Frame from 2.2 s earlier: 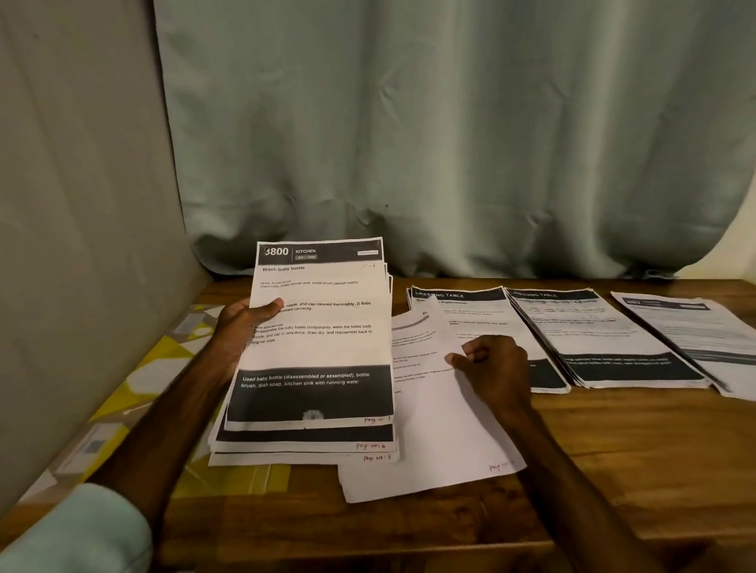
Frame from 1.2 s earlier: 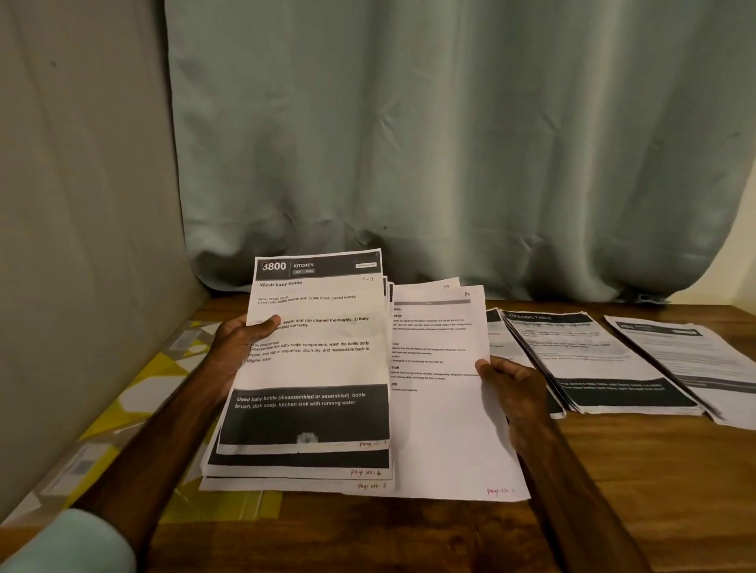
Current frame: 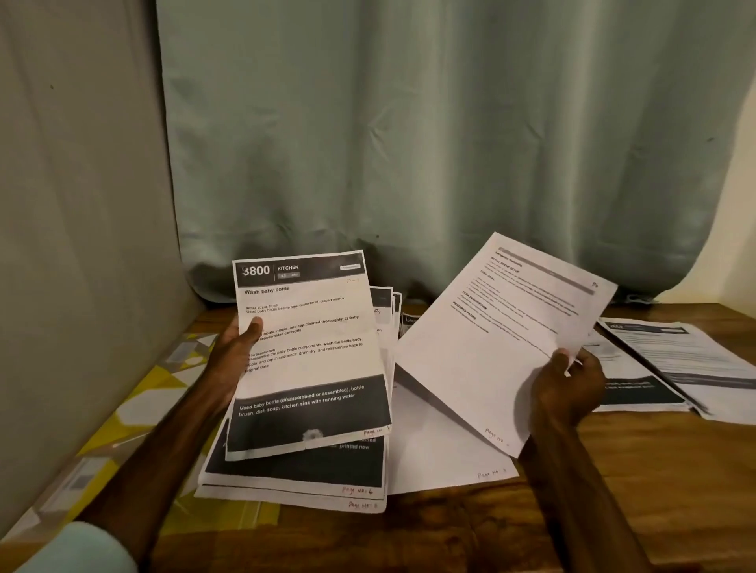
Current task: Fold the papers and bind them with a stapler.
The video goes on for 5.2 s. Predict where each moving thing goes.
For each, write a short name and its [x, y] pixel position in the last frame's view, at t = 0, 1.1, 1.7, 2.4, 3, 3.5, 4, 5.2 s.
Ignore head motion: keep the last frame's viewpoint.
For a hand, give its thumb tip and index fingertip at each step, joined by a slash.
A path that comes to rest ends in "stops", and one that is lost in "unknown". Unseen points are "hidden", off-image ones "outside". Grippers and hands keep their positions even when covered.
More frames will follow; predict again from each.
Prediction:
stack of printed papers with 3800 Kitchen cover: [307, 360] [296, 360] [289, 357] [292, 360] [311, 376] [309, 377] [312, 380] [305, 402]
white printed sheet with thin gray header: [502, 337] [458, 382] [511, 324] [383, 382] [389, 413] [388, 418] [392, 429] hidden
left hand: [262, 320]/[263, 311] [253, 330]/[269, 334] [251, 331]/[265, 338] [251, 335]/[265, 340] [268, 340]/[281, 345] [270, 344]/[279, 345] [278, 350]/[280, 336] unknown
right hand: [562, 350]/[570, 348] [509, 361]/[515, 357] [537, 356]/[565, 350] [415, 354]/[418, 340] [374, 361]/[374, 359] [367, 362]/[367, 363] [379, 365]/[377, 358] [357, 386]/[344, 362]

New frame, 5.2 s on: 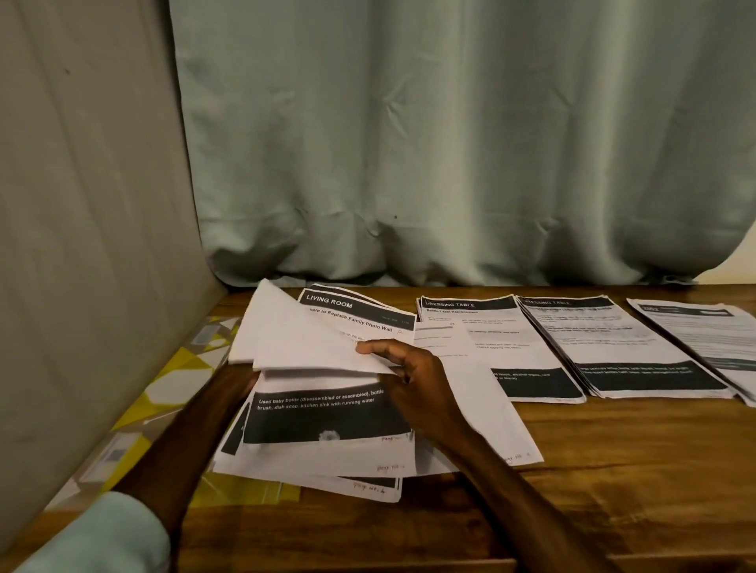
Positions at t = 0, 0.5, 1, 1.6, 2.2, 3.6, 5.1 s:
stack of printed papers with 3800 Kitchen cover: [325, 384] [327, 384] [331, 372] [326, 365] [321, 363] [318, 364] [394, 285]
white printed sheet with thin gray header: [472, 402] [472, 402] [472, 402] [447, 403] [477, 331] [406, 306] hidden
right hand: [376, 369]/[363, 344] [383, 363]/[375, 347] [419, 335]/[397, 328] [451, 369]/[487, 363] [539, 322]/[542, 320] [438, 325]/[451, 315] [450, 265]/[458, 248]

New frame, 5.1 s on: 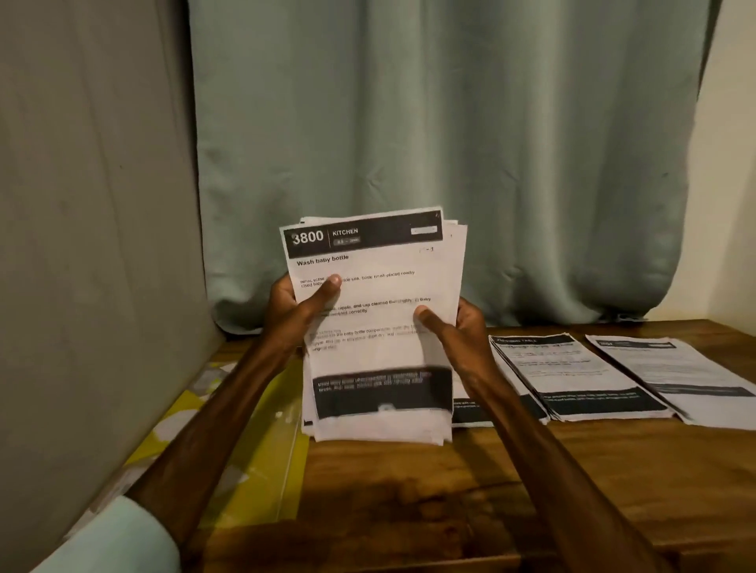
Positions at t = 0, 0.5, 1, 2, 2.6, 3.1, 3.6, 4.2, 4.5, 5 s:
stack of printed papers with 3800 Kitchen cover: [376, 325] [382, 345] [381, 348] [385, 436] [383, 436] [386, 440] [386, 443] [388, 452] stops
left hand: [336, 282]/[330, 273] [335, 237]/[337, 255] [335, 240]/[336, 259] [390, 336]/[384, 332] [380, 342]/[376, 336] [391, 359]/[392, 356] [379, 343]/[384, 349] [399, 368]/[379, 329] [382, 351]/[376, 343] [377, 348]/[377, 347]
right hand: [420, 307]/[426, 294] [437, 255]/[429, 274] [452, 245]/[429, 259] [406, 392]/[405, 379] [406, 396]/[403, 383] [409, 394]/[408, 399] [405, 398]/[401, 389] [406, 397]/[401, 393] stops

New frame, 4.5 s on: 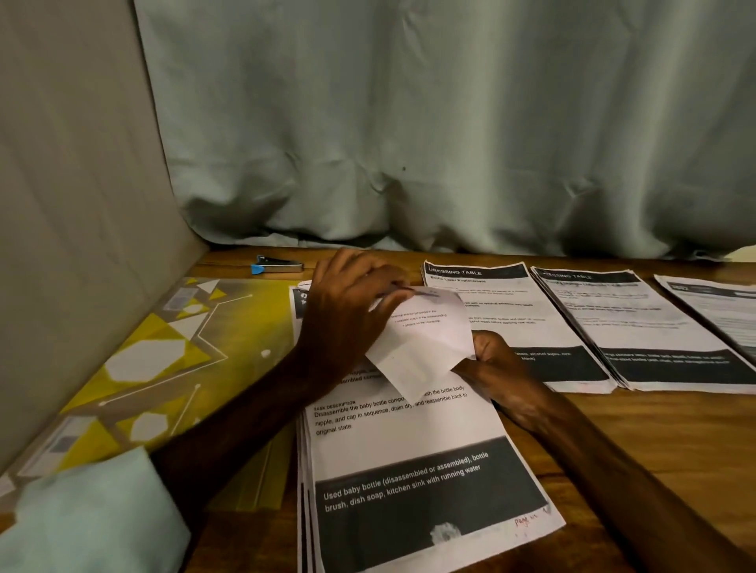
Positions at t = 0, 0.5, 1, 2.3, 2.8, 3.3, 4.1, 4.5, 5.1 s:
left hand: [406, 288]/[398, 275] [399, 284]/[400, 281] [412, 295]/[403, 304] [402, 288]/[399, 284] [403, 287]/[397, 282] [404, 278]/[399, 278] [406, 292]/[400, 278] [402, 288]/[404, 280] [413, 313]/[409, 305]

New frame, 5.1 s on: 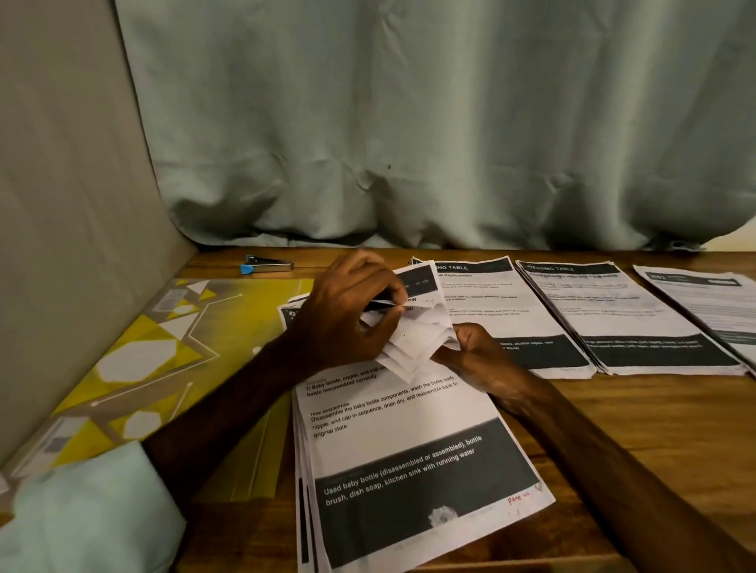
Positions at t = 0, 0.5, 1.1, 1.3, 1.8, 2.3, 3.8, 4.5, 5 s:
stack of printed papers with 3800 Kitchen cover: [399, 406] [399, 407] [400, 411] [400, 410] [400, 410] [401, 410] [435, 326] [510, 213] [537, 319]
left hand: [399, 306]/[395, 298] [398, 285]/[397, 298] [390, 285]/[394, 276] [393, 287]/[391, 284] [399, 313]/[392, 307] [397, 286]/[398, 293] [379, 280]/[398, 285] [446, 216]/[441, 217] [510, 213]/[482, 219]
right hand: [418, 344]/[412, 339] [416, 346]/[409, 329] [418, 344]/[412, 328] [415, 344]/[411, 326] [416, 345]/[412, 336] [415, 348]/[407, 326] [483, 295]/[482, 289] [568, 222]/[585, 206] [611, 257]/[622, 237]

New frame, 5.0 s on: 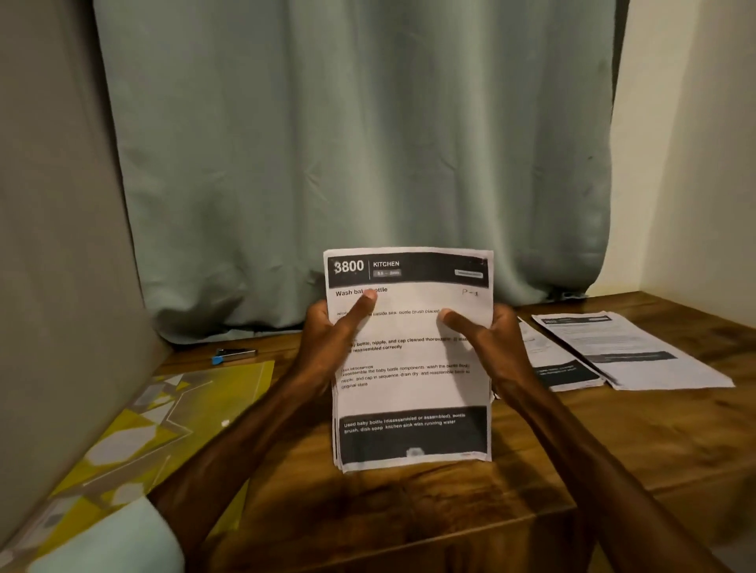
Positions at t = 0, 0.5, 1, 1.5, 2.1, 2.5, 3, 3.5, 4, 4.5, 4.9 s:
stack of printed papers with 3800 Kitchen cover: [411, 357] [413, 359] [413, 360] [413, 362] [399, 362] [405, 317] [412, 347] [394, 343] [375, 347] [401, 381] [388, 375]
left hand: [374, 293]/[366, 298] [358, 243]/[361, 270] [342, 242]/[358, 270] [377, 328]/[375, 323] [361, 348]/[363, 344] [365, 320]/[373, 317] [374, 373]/[376, 372] [356, 369]/[361, 371] [320, 374]/[311, 357] [284, 349]/[319, 349] [318, 373]/[314, 372]
right hand: [446, 311]/[458, 298] [467, 239]/[456, 269] [482, 241]/[477, 268] [480, 241]/[461, 271] [434, 359]/[444, 347] [445, 323]/[453, 313] [440, 376]/[445, 366] [437, 389]/[444, 375] [434, 389]/[446, 370] [466, 368]/[477, 349] [459, 385]/[463, 375]

